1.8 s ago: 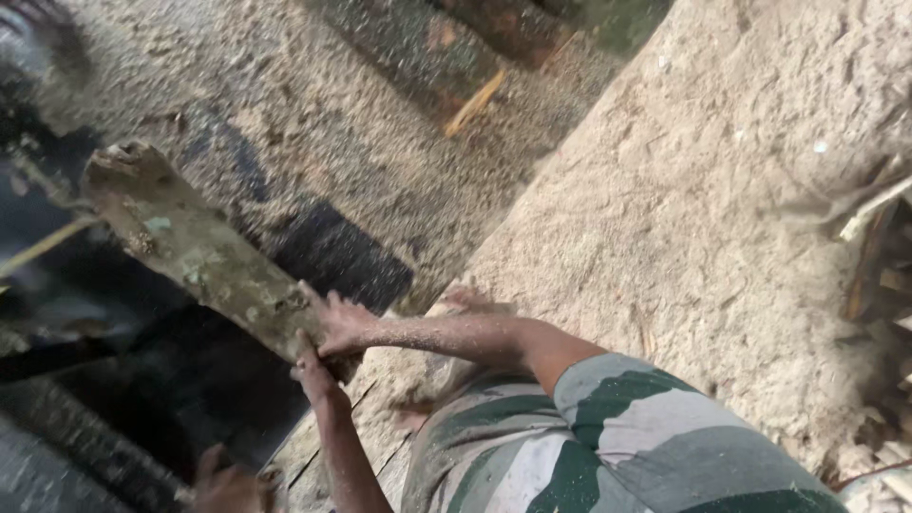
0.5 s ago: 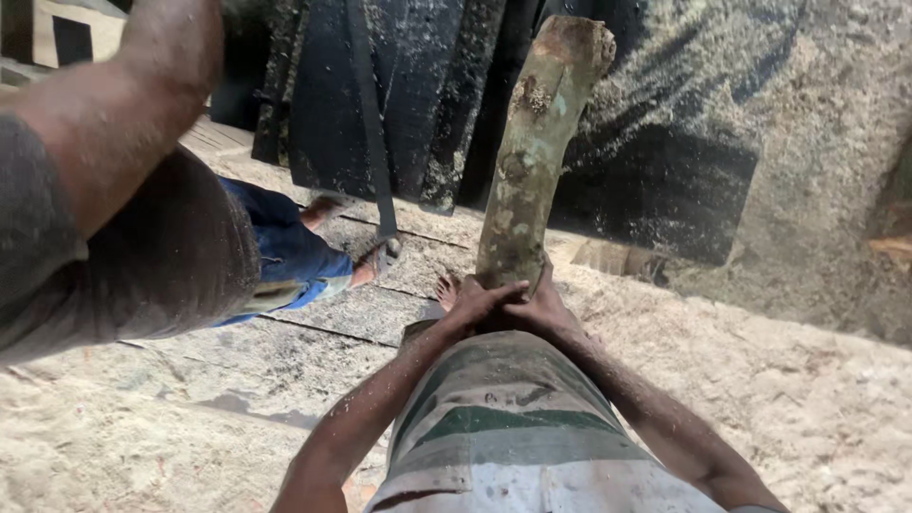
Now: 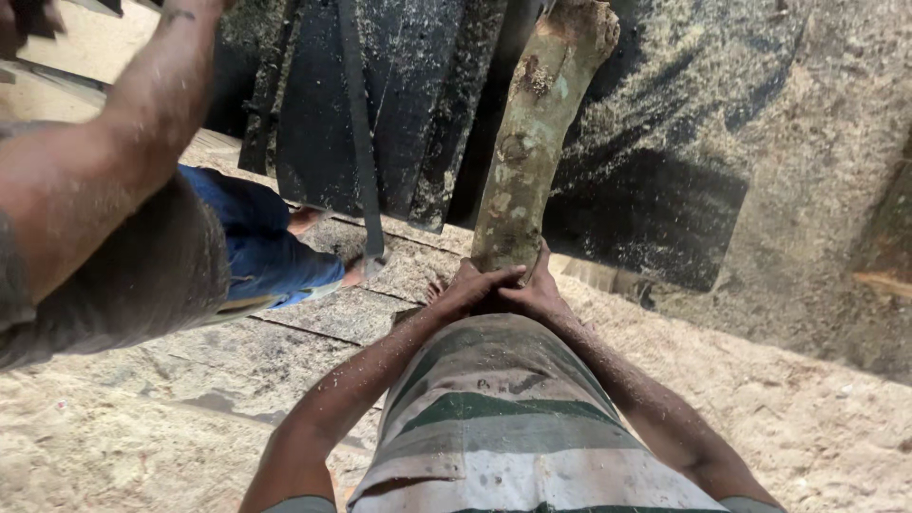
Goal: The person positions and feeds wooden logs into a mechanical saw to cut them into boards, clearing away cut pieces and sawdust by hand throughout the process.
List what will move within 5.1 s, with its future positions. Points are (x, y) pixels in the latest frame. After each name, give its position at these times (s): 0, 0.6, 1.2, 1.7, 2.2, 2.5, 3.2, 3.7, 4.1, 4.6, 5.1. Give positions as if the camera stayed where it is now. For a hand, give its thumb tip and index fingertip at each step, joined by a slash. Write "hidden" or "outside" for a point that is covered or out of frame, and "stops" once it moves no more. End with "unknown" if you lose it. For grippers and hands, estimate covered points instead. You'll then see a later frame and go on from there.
slim greenish log: (533, 143) (577, 80) (566, 62) (567, 44) (563, 30) (573, 13) (571, 46) outside (576, 27) (646, 104) (697, 213)
left hand: (519, 273)/(508, 266) (574, 203)/(535, 208) (575, 160)/(543, 172) (568, 115)/(536, 141) (578, 103)/(514, 123) (591, 62)/(526, 89) (559, 149)/(527, 139) (428, 364)/(421, 363) (503, 335)/(501, 350) (570, 245)/(542, 238) (679, 303)/(633, 270)
right hand: (501, 289)/(541, 234) (550, 229)/(589, 173) (554, 179)/(573, 139) (567, 130)/(586, 116) (588, 94)/(579, 97) (600, 55)/(588, 61) (616, 3)/(602, 9) outside (481, 60)/(493, 61) (682, 169)/(678, 164) (724, 263)/(684, 257)

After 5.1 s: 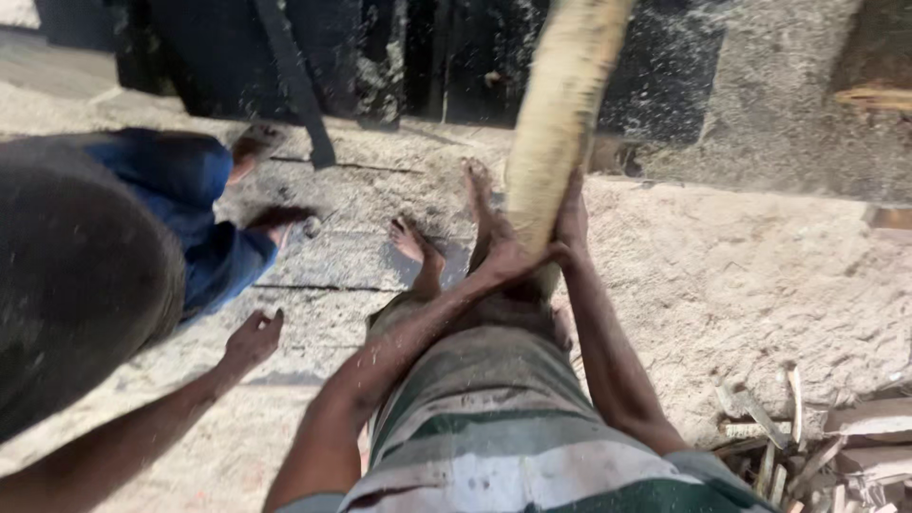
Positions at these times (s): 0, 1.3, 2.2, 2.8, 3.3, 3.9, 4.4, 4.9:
slim greenish log: (560, 121) (472, 34) outside outside outside outside outside outside
left hand: (550, 228)/(509, 197) (474, 214)/(420, 155) (484, 100)/(423, 42) (418, 104)/(420, 40) (423, 12)/outside (369, 280)/(365, 271) (377, 285)/(367, 277) (410, 252)/(395, 234)
right hand: (584, 176)/(555, 174) (457, 149)/(507, 122) (471, 31)/(517, 14) (489, 33)/(495, 31) outside outside (576, 25)/(581, 19) outside

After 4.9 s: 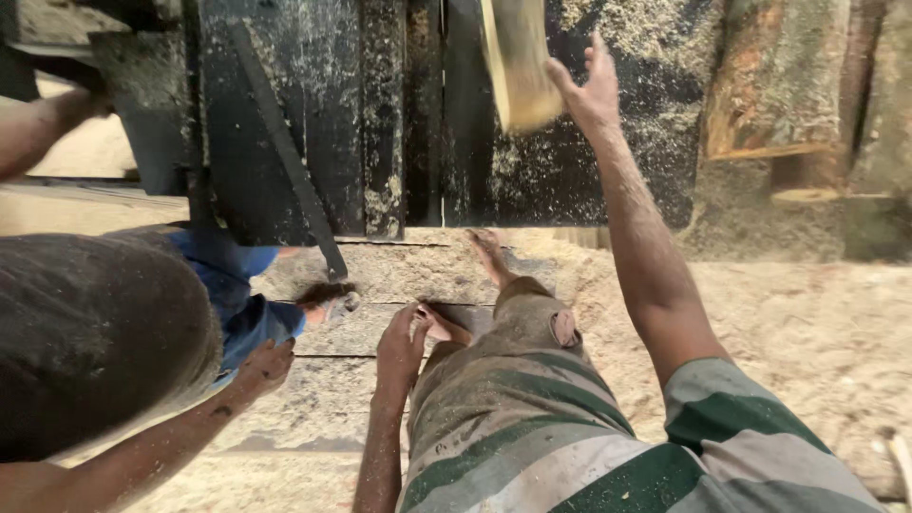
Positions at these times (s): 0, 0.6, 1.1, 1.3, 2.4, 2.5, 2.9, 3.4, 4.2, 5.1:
slim greenish log: (517, 60) (464, 175) (452, 124) (449, 116) (438, 81) (444, 74) (440, 37) hidden hidden hidden
thick log with orange patches: (777, 74) (777, 74) (777, 74) (777, 74) (777, 74) (777, 74) (777, 74) (777, 74) (776, 117) (612, 49)
left hand: (427, 323)/(412, 306) (433, 362)/(427, 301) (425, 307)/(427, 257) (417, 282)/(423, 234) (407, 195)/(400, 149) (410, 175)/(403, 127) (409, 76)/(399, 25) (418, 270)/(415, 250) (418, 402)/(418, 405) (550, 184)/(528, 162)
right hand: (549, 72)/(601, 34) (423, 231)/(495, 185) (413, 181)/(486, 143) (411, 157)/(487, 127) (465, 139)/(461, 131) (470, 120)/(465, 113) (491, 48)/(476, 39) (535, 245)/(551, 207) (819, 127)/(881, 107) (601, 106)/(692, 59)

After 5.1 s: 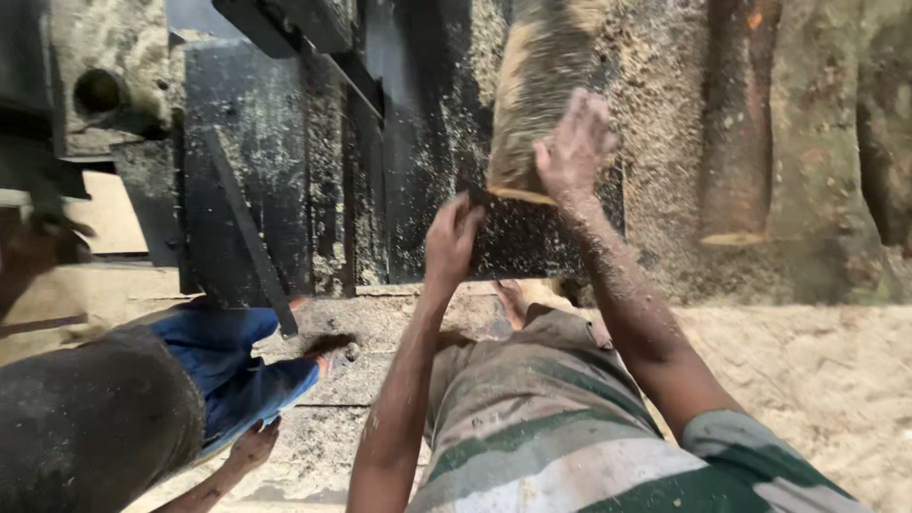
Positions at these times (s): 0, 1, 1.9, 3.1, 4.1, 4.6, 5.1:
thick log with orange patches: (542, 93) (464, 222) (430, 261) (411, 174) (410, 124) (407, 91) (408, 73)
left hand: (477, 217)/(461, 199) (440, 346)/(422, 333) (414, 390)/(415, 362) (407, 288)/(398, 273) (415, 234)/(388, 200) (391, 197)/(378, 161) (389, 136)/(383, 108)
right hand: (521, 145)/(596, 99) (443, 358)/(496, 286) (437, 385)/(472, 335) (419, 291)/(464, 236) (439, 186)/(484, 159) (443, 139)/(492, 117) (447, 66)/(499, 48)

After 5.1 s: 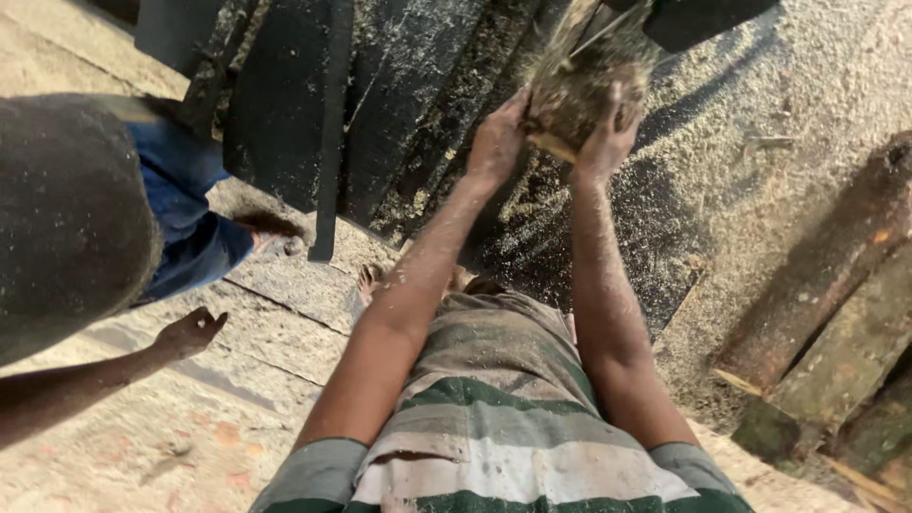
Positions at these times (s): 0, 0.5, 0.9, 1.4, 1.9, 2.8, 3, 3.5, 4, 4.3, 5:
thick log with orange patches: (587, 78) (610, 37) (676, 50) (676, 50) (603, 308) (499, 300) (483, 289) (472, 306) (506, 249) (507, 228) (509, 261)
left hand: (519, 116)/(529, 86) (398, 302)/(394, 285) (337, 420)/(329, 428) (327, 360)/(314, 339) (541, 449)/(521, 371) (418, 345)/(445, 344) (400, 348)/(426, 342) (420, 401)/(400, 351) (447, 343)/(429, 291) (465, 293)/(473, 268) (419, 340)/(433, 296)
right hand: (611, 92)/(644, 102) (692, 13)/(686, 26) (437, 232)/(442, 211) (595, 293)/(586, 286) (605, 382)/(577, 356) (506, 382)/(514, 361) (483, 385)/(470, 358) (436, 407)/(486, 366) (467, 342)/(507, 316) (495, 298)/(502, 267) (495, 312)/(529, 295)

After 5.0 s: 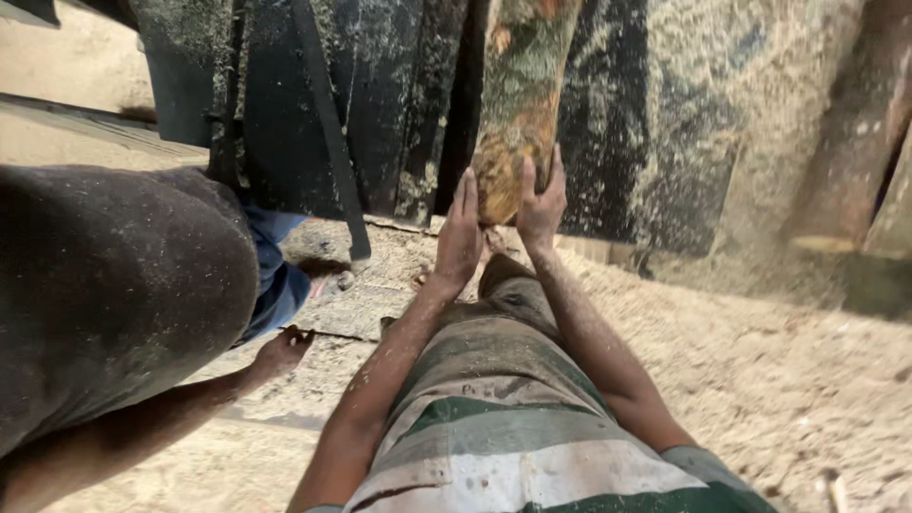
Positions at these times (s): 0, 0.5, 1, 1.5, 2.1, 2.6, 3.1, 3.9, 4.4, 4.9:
thick log with orange patches: (522, 100) (542, 52) (552, 12) outside (562, 45) (555, 101) (587, 158) (514, 148) (513, 97) (506, 93)
dark metal saw guide fence: (430, 114) (430, 114) (430, 114) (430, 114) (406, 116) (457, 114) stops
left hand: (469, 222)/(465, 168) (487, 164)/(489, 105) (507, 85)/(502, 35) (484, 215)/(475, 200) (395, 264)/(372, 274) (405, 343)/(402, 333) (484, 274)/(488, 274) (468, 274)/(471, 266) (534, 234)/(462, 164) (497, 196)/(463, 164)
right hand: (528, 162)/(558, 146) (557, 98)/(584, 81) (576, 11)/outside outside (397, 171)/(422, 134) (410, 291)/(406, 245) (545, 206)/(632, 151) (469, 210)/(538, 161) (479, 158)/(541, 130) (522, 176)/(526, 156)

